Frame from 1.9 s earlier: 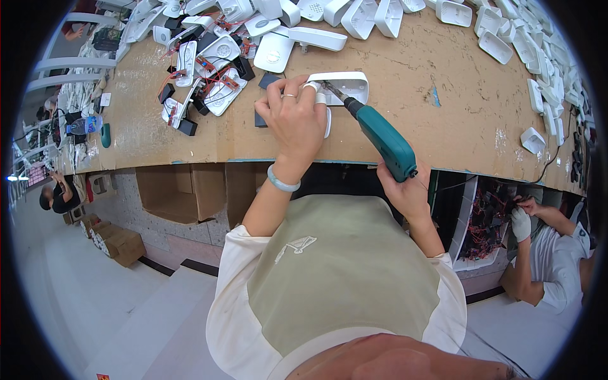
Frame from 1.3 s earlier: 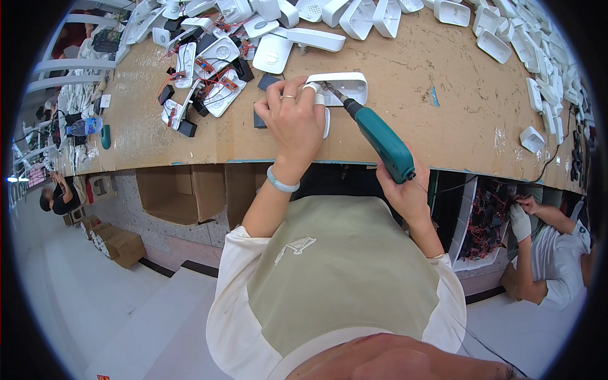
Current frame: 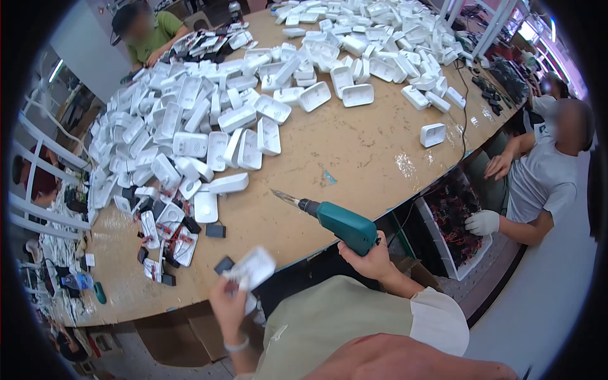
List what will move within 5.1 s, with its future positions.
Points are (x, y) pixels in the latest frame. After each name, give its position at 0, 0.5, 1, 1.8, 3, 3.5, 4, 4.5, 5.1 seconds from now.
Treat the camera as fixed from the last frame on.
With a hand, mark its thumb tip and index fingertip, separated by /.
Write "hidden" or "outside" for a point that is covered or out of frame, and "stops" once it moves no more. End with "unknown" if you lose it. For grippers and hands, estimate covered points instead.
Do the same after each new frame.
teal soldering gun: (346, 224) (334, 230) (364, 200) (370, 193) (318, 245) (309, 244) (317, 244) (328, 245) (326, 246)
white plastic housing: (252, 269) (258, 307) hidden hidden hidden hidden hidden hidden hidden
white cover with wired battery: (149, 229) (149, 229) (149, 229) (147, 233) (240, 264) (240, 261) (242, 261) stops
left hand: (246, 280)/(240, 276) (264, 318)/(258, 318) (252, 292)/(252, 283) (150, 245)/(155, 252) (248, 243)/(244, 244) (249, 238)/(244, 242) (243, 240)/(237, 236) (237, 245)/(234, 239) (245, 240)/(243, 238)
right hand: (339, 247)/(342, 240) (330, 253)/(333, 248) (347, 228)/(347, 206) (353, 219)/(354, 199) (320, 263)/(317, 251) (313, 260)/(309, 247) (319, 262)/(315, 252) (325, 266)/(323, 257) (324, 266)/(322, 258)

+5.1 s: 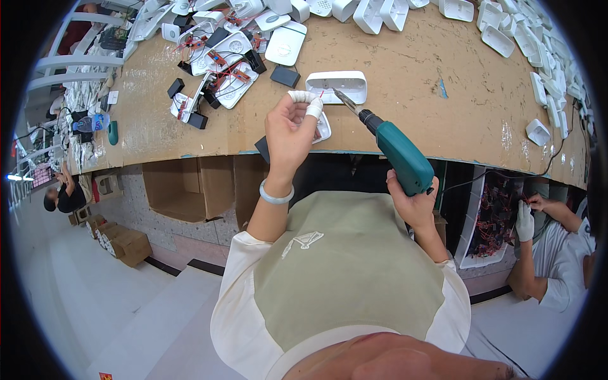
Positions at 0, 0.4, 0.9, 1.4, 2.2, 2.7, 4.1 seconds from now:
teal soldering gun: (404, 156) (404, 157) (400, 153) (384, 142) (388, 142) stops
white cover with wired battery: (312, 127) (311, 131) (309, 126) (289, 136) stops
left hand: (320, 102)/(317, 99) (317, 108)/(315, 101) (313, 100)/(309, 97) (318, 96)/(312, 96) (318, 96)/(312, 95) (318, 96)/(312, 95) (319, 96)/(314, 87)
right hand: (389, 175)/(393, 166) (389, 176)/(393, 163) (387, 172)/(392, 161) (381, 161)/(385, 143) stops

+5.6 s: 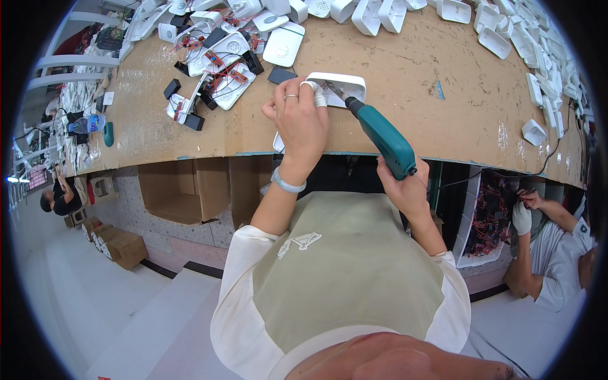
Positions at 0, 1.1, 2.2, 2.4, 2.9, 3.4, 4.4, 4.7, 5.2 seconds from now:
teal soldering gun: (386, 140) (428, 163) (449, 150) (459, 140) (477, 154) (480, 153) (472, 158) (461, 155) (453, 161)
white plastic housing: hidden hidden hidden hidden (278, 47) (340, 94) stops
white cover with wired battery: (283, 45) (283, 45) (283, 45) (283, 45) (283, 46) (283, 47) (252, 103) (257, 106) (275, 111)
left hand: (316, 98)/(313, 88) (314, 100)/(310, 94) (229, 161)/(221, 164) (273, 45)/(241, 30) (258, 64)/(258, 39) (296, 59)/(270, 47) (274, 116)/(273, 68) (270, 117)/(276, 99) (282, 104)/(286, 87)
right hand: (381, 159)/(387, 143) (402, 182)/(406, 176) (419, 166)/(425, 158) (426, 157)/(433, 147) (446, 166)/(456, 148) (446, 167)/(460, 147) (437, 170)/(451, 150) (429, 167)/(437, 154) (421, 175)/(427, 166)

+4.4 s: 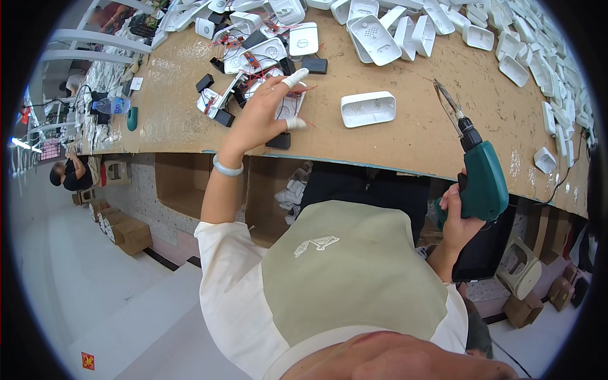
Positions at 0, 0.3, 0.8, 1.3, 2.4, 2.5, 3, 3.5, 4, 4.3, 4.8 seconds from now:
teal soldering gun: (485, 179) (475, 175) (467, 181) (428, 174) (421, 170) (421, 171) (418, 171) stops
white cover with wired battery: (285, 106) (288, 110) (306, 117) (327, 137) stops
left hand: (304, 122)/(307, 76) (299, 122)/(307, 106) (313, 111)/(319, 96) (368, 119)/(365, 113) stops
right hand: (451, 189)/(465, 170) (444, 184)/(453, 173) (436, 192)/(443, 184) (415, 190)/(420, 182) (411, 187)/(419, 175) (412, 186)/(419, 175) (412, 187)/(420, 172) (411, 190)/(420, 171) stops

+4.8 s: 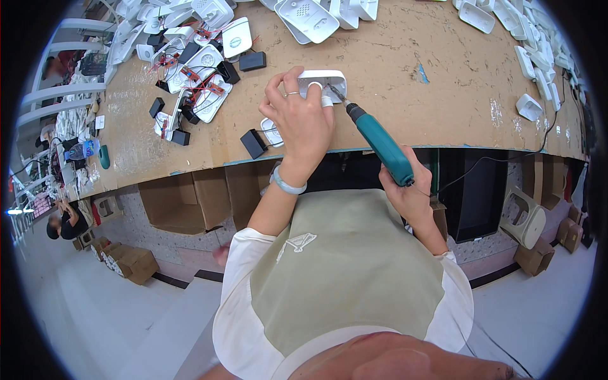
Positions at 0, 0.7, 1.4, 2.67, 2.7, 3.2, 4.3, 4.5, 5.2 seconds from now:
teal soldering gun: (384, 148) (383, 148) (384, 148) (428, 165) (428, 166) (414, 165) (387, 143) stops
white cover with wired battery: (281, 130) (281, 130) (281, 130) (287, 119) (287, 119) (284, 127) stops
right hand: (382, 171)/(388, 149) (381, 170)/(388, 145) (382, 171)/(388, 146) (405, 183)/(409, 169) (405, 183)/(409, 169) (395, 179)/(400, 169) (384, 164)/(389, 144) stops

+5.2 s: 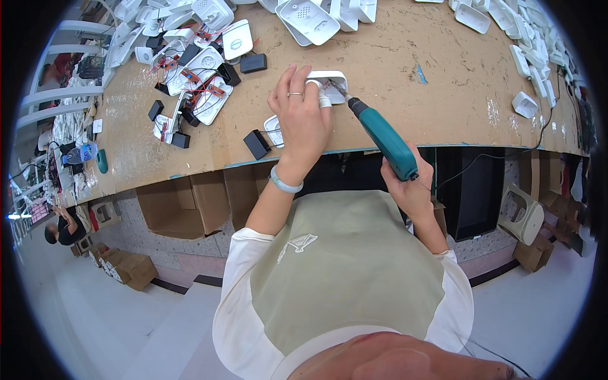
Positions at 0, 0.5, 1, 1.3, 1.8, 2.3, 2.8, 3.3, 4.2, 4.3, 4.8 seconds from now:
teal soldering gun: (389, 142) (406, 152) (431, 152) (437, 146) (418, 147) (462, 130) (465, 134) (456, 136) (454, 134) (453, 133) (441, 140)
white plastic housing: (319, 87) (319, 88) (316, 92) (255, 173) (278, 190) hidden hidden hidden hidden hidden hidden
white cover with wired battery: (283, 130) (283, 130) (285, 132) (261, 196) hidden hidden hidden hidden hidden hidden hidden
white plastic housing: (310, 20) (310, 20) (310, 20) (310, 20) (310, 20) (307, 20) (321, 72) (320, 96) stops
white cover with wired battery: (195, 70) (195, 70) (195, 70) (195, 70) (195, 70) (195, 70) (195, 70) (195, 70) (220, 106) (241, 121) (242, 120)
left hand: (319, 99)/(316, 93) (320, 100)/(316, 94) (316, 106)/(311, 97) (256, 179)/(250, 164) (281, 198)/(276, 198) (315, 33)/(286, 24) (307, 71)/(319, 47) (306, 111)/(287, 89) (219, 119)/(213, 121) (247, 141)/(243, 143) (259, 130)/(255, 107)
right hand: (384, 163)/(390, 143) (393, 170)/(400, 153) (404, 170)/(409, 167) (409, 163)/(413, 157) (393, 169)/(397, 165) (430, 145)/(440, 124) (437, 150)/(446, 131) (425, 151)/(434, 129) (423, 153)/(434, 132) (421, 152)/(433, 130) (412, 159)/(418, 145)

